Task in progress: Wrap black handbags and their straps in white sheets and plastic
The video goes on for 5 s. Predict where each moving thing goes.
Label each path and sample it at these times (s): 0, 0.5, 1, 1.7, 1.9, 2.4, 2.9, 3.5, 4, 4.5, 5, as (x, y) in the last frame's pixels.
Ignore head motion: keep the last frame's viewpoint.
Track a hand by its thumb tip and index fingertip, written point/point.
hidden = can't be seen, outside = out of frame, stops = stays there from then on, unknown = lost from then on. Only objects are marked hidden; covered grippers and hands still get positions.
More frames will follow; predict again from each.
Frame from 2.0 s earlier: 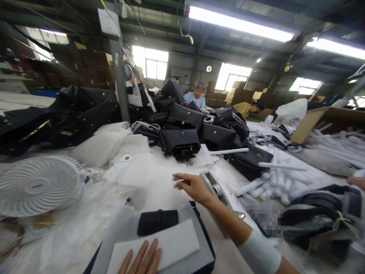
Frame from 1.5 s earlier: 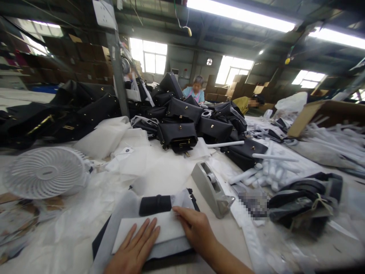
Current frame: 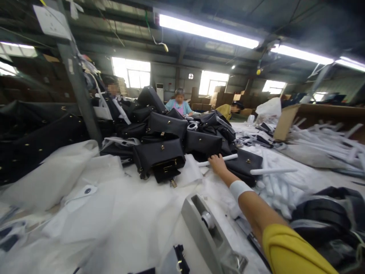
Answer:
black handbag in white sheet: (168, 265) (168, 265) outside outside outside outside outside outside stops
folded black strap: (143, 272) (143, 272) (131, 271) outside outside outside outside outside stops
clear plastic strip: hidden hidden hidden hidden hidden hidden hidden hidden (170, 240) outside outside
right hand: (206, 164)/(207, 160) (222, 168)/(215, 158) unknown

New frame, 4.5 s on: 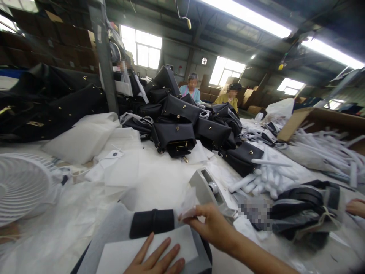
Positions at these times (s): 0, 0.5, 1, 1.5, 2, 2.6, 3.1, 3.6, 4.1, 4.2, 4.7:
black handbag in white sheet: (145, 247) (145, 247) (145, 247) (143, 255) (143, 256) (141, 252) (141, 250) (143, 254) (142, 254) (140, 257) (139, 256)
white rectangular foam pad: (147, 253) (147, 253) (147, 253) (147, 255) (148, 256) (147, 252) (146, 251) (147, 257) (145, 258) (144, 261) (143, 261)
clear plastic strip: (187, 209) outside outside outside outside (185, 254) (183, 247) (189, 252) (193, 259) (186, 246) (186, 241)
left hand: (169, 273)/(184, 261) outside/(179, 259) (161, 273)/(182, 261) outside/(185, 257) outside/(186, 255) outside/(184, 250) (167, 273)/(183, 252) outside/(189, 259) outside/(193, 270) outside/(192, 269) outside/(189, 267)
right hand: (184, 220)/(179, 222) outside/(178, 268) outside outside outside outside/(187, 265) (188, 267)/(186, 266) outside outside outside/(219, 268) outside

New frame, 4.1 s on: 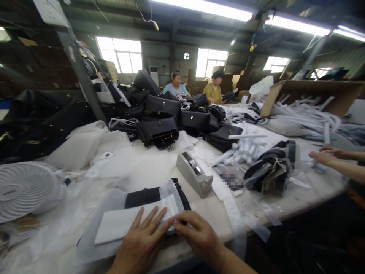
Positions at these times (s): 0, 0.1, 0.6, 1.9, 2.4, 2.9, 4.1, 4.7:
black handbag in white sheet: (136, 218) (135, 220) (133, 220) (127, 217) (120, 212) (124, 208) (134, 214) (136, 216)
white rectangular foam pad: (137, 218) (136, 220) (135, 221) (125, 218) (112, 215) (107, 218) (135, 212) (137, 216)
folded black strap: (143, 197) (143, 198) (143, 198) (138, 194) (133, 189) (131, 190) (141, 191) (143, 192)
white foam tube: hidden hidden hidden (156, 220) (147, 205) (146, 201) hidden hidden
clear plastic strip: (170, 209) (169, 207) (169, 204) (163, 190) (156, 177) hidden (167, 195) (169, 204)
left hand: (157, 233)/(174, 219) (159, 233)/(173, 219) (159, 233)/(172, 220) (149, 221)/(159, 203) (143, 207)/(146, 186) (147, 203)/(145, 183) (156, 220)/(170, 205) (158, 225)/(172, 211)
right hand: (186, 228)/(178, 223) (197, 219)/(191, 212) (191, 233)/(188, 224) (180, 226)/(183, 202) (186, 226)/(183, 222) (189, 248)/(179, 251) (187, 253)/(179, 244) (184, 273)/outside

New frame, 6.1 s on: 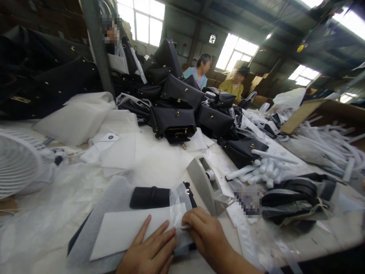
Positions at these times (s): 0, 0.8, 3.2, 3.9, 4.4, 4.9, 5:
clear plastic strip: (176, 215) (179, 219) (178, 207) (178, 221) stops
piece of clear tape: hidden hidden hidden hidden (237, 211) (239, 222) (229, 222)
right hand: (190, 221)/(185, 230) (192, 226)/(187, 229) (176, 215)/(180, 206) (228, 192)/(221, 197) (244, 210)/(239, 216) (242, 224)/(238, 226) (248, 235)/(239, 235)

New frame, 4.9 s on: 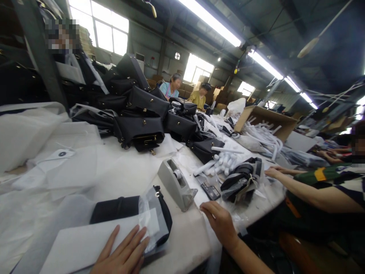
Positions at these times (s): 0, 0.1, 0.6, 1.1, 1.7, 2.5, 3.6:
black handbag in white sheet: (103, 240) (103, 240) (103, 240) (103, 240) (103, 240) (103, 240) (112, 232)
white rectangular foam pad: (103, 243) (103, 243) (103, 243) (103, 243) (103, 243) (103, 243) (115, 234)
clear plastic strip: (146, 219) (146, 219) (146, 219) (146, 219) (146, 219) (146, 219) (149, 210)
piece of clear tape: (200, 207) (192, 209) (142, 223) (141, 217) (142, 208) hidden hidden
left hand: (138, 257)/(149, 243) (139, 256)/(149, 242) (142, 258)/(148, 240) (142, 248)/(147, 242) (141, 249)/(147, 241) (141, 253)/(148, 241) outside/(105, 247)
right hand: (201, 208)/(200, 211) (204, 214)/(199, 218) (146, 228)/(148, 228) (143, 215)/(145, 210) (143, 210)/(145, 196) (144, 217)/(146, 207) (147, 236)/(132, 222)

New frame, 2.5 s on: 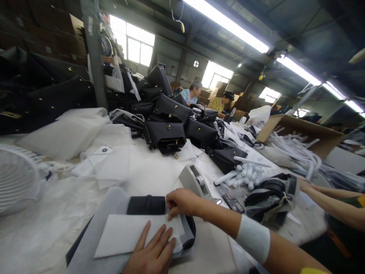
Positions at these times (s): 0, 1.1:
black handbag in white sheet: (134, 232) (143, 225)
white rectangular foam pad: (140, 234) (149, 229)
clear plastic strip: (174, 228) (177, 211)
left hand: (171, 253)/(176, 242) (119, 259)/(140, 239)
right hand: (170, 218)/(172, 208) (174, 238)/(162, 221)

